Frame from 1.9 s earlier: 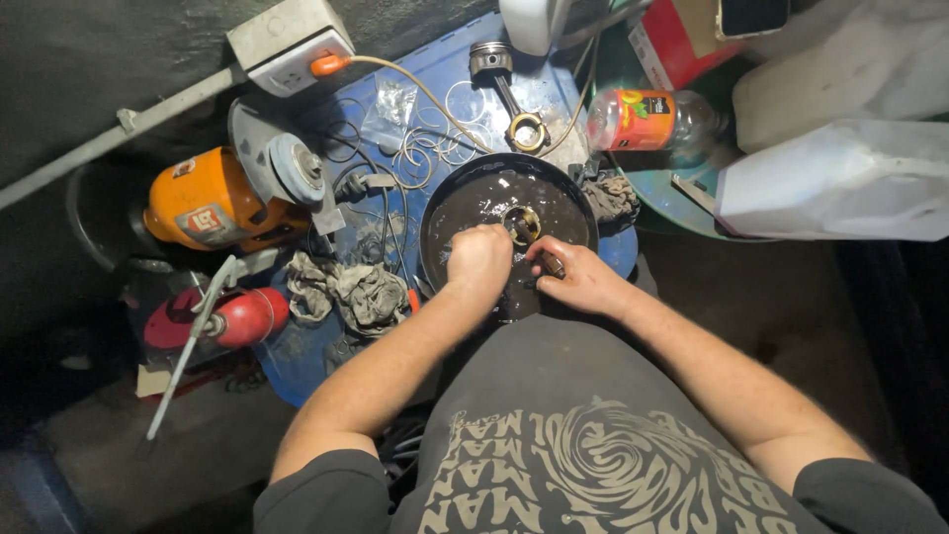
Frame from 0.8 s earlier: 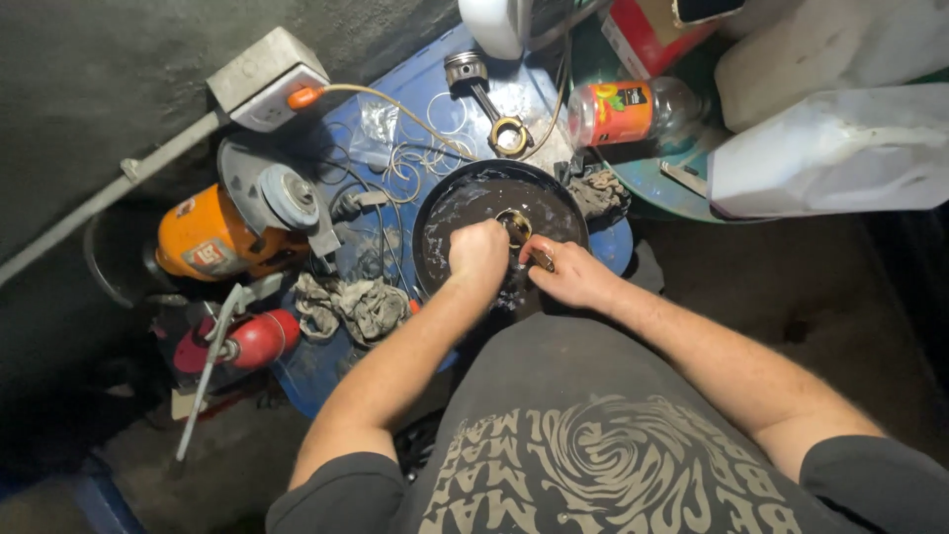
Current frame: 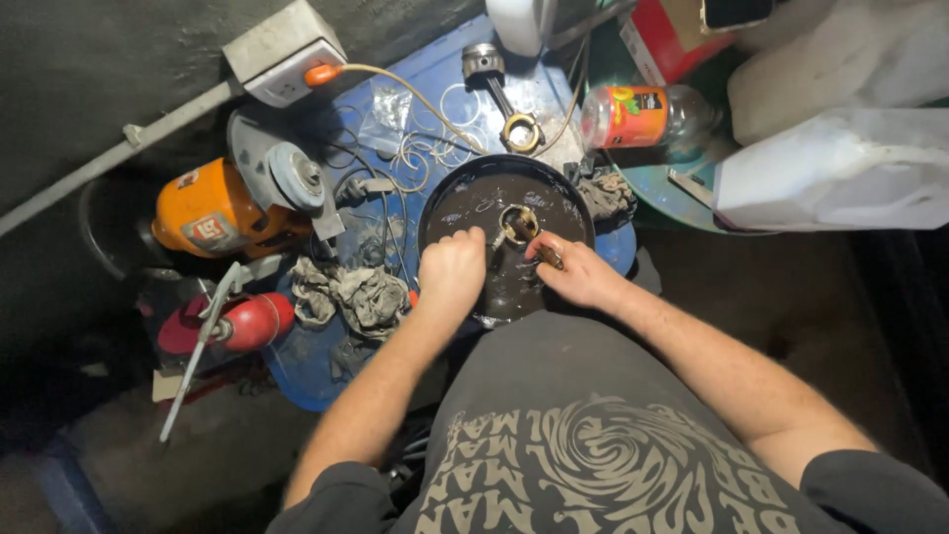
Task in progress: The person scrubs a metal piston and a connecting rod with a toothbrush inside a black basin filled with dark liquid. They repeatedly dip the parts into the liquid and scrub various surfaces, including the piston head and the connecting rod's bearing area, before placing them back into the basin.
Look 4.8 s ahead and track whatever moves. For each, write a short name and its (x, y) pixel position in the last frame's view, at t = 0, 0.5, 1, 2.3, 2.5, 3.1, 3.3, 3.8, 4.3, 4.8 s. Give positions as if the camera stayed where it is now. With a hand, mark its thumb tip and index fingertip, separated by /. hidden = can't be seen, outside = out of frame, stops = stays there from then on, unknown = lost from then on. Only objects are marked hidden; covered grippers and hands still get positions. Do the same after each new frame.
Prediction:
toothbrush: (497, 242) (507, 232) (513, 237) (514, 233) (514, 232) (510, 228) (509, 230) (506, 234) (507, 233) hidden
left hand: (469, 244)/(470, 250) (490, 245)/(500, 231) (507, 243)/(499, 249) (506, 236)/(502, 239) (513, 249)/(509, 249) (501, 243)/(502, 244) (508, 230)/(508, 234) (495, 252)/(495, 257) (496, 237)/(491, 235) (520, 239)/(513, 235)

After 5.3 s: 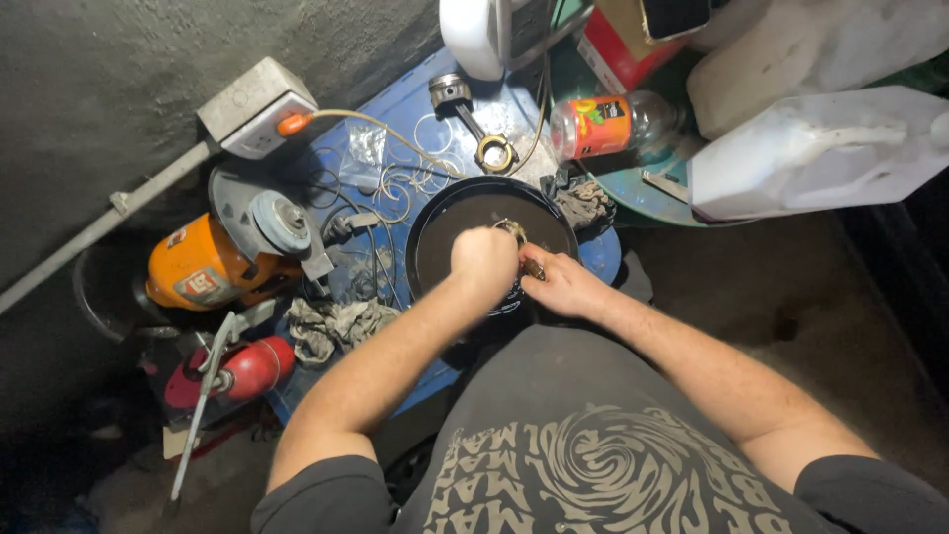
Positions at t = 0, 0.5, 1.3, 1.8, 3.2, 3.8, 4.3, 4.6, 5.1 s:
toothbrush: hidden hidden (465, 239) (482, 255) (499, 257) (483, 258) (481, 252) (496, 254) (493, 255)
left hand: (511, 248)/(500, 259) (488, 245)/(483, 257) (452, 268)/(453, 265) (472, 264)/(464, 269) (496, 258)/(485, 260) (475, 258)/(467, 261) (477, 251)/(467, 262) (494, 259)/(485, 268) (487, 263)/(485, 267)

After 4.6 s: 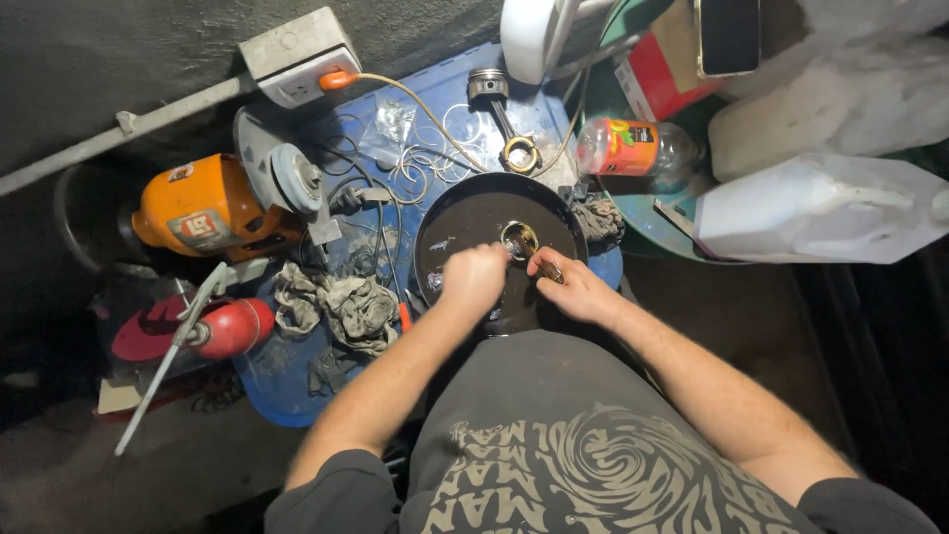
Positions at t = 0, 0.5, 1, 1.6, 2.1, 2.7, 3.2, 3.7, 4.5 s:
oily piston with connecting rod: (528, 248) (524, 249) (514, 239) (520, 238) (533, 242) (521, 246) (508, 249) stops
toothbrush: (509, 252) (506, 252) (497, 258) (487, 265) (495, 241) (486, 239) (481, 250) (490, 243) (495, 244)
left hand: (506, 257)/(495, 264) (498, 259)/(495, 263) (487, 247)/(478, 247) (481, 269)/(467, 272) (491, 246)/(473, 244) (487, 246)/(470, 240) (470, 268)/(467, 246) (482, 268)/(485, 236) (493, 277)/(494, 249)
right hand: (541, 284)/(531, 273) (537, 283)/(528, 274) (491, 220)/(506, 232) (538, 191)/(541, 217) (565, 209)/(548, 245) (542, 263)/(562, 254) (523, 289)/(511, 256) (517, 287)/(510, 273) (510, 278)/(507, 268)

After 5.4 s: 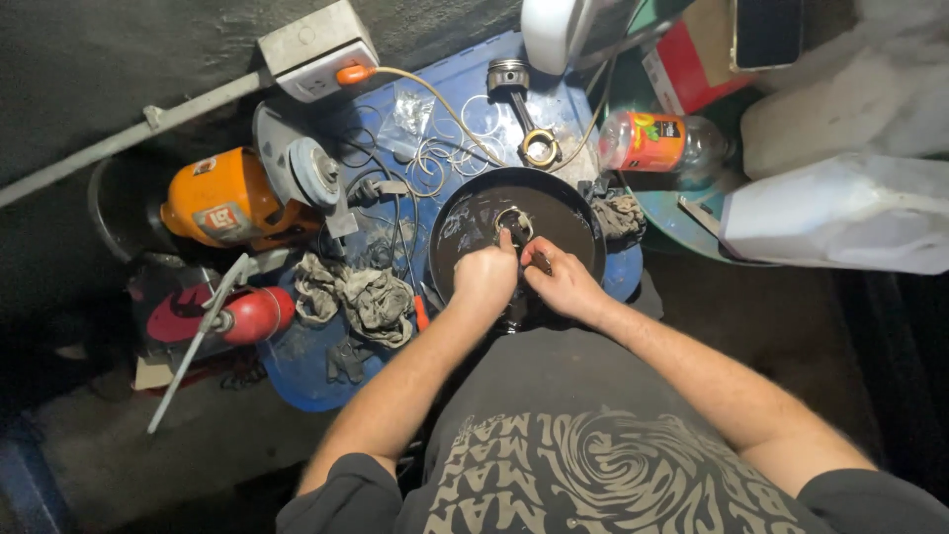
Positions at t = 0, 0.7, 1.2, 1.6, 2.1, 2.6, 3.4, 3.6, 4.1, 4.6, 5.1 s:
toothbrush: (507, 234) (497, 237) (505, 223) (508, 225) hidden hidden hidden (494, 247) (463, 246) (461, 233) (475, 240)
left hand: (501, 258)/(504, 232) (487, 231)/(478, 238) (501, 219)/(485, 219) (505, 222)/(490, 222) (487, 218)/(480, 233) (489, 217)/(468, 219) (494, 255)/(493, 233) (493, 253)/(495, 226) (461, 244)/(449, 247) (458, 246)/(445, 250) (471, 239)/(456, 243)
right hand: (527, 273)/(524, 263) (542, 281)/(538, 272) (539, 279)/(536, 269) (539, 276)/(538, 268) (539, 274)/(538, 266) (554, 280)/(543, 268) (544, 274)/(560, 257) (534, 277)/(551, 256) (533, 267)/(544, 252) (501, 263)/(513, 222) (500, 272)/(506, 222)

